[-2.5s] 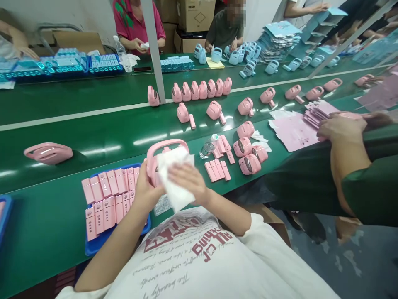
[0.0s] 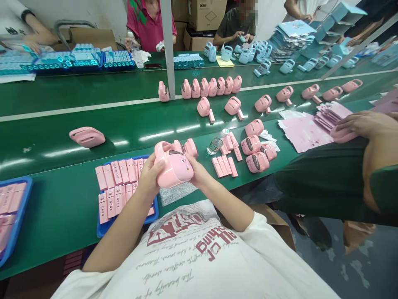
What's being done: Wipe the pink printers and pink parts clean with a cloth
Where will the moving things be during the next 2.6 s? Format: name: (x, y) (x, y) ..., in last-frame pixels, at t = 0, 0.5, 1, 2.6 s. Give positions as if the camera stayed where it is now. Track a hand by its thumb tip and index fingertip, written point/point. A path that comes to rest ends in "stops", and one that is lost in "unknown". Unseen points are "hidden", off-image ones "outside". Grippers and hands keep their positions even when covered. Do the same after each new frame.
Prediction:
pink printer with handle: (173, 166) (161, 164) (164, 166) hidden
white wiping cloth: hidden (172, 161) (190, 168) (215, 177)
left hand: (165, 161)/(166, 151) (157, 153)/(165, 153) (152, 154)/(159, 150) unknown
right hand: (184, 151)/(175, 156) (174, 174)/(166, 164) (187, 163)/(173, 156) (216, 174)/(220, 172)

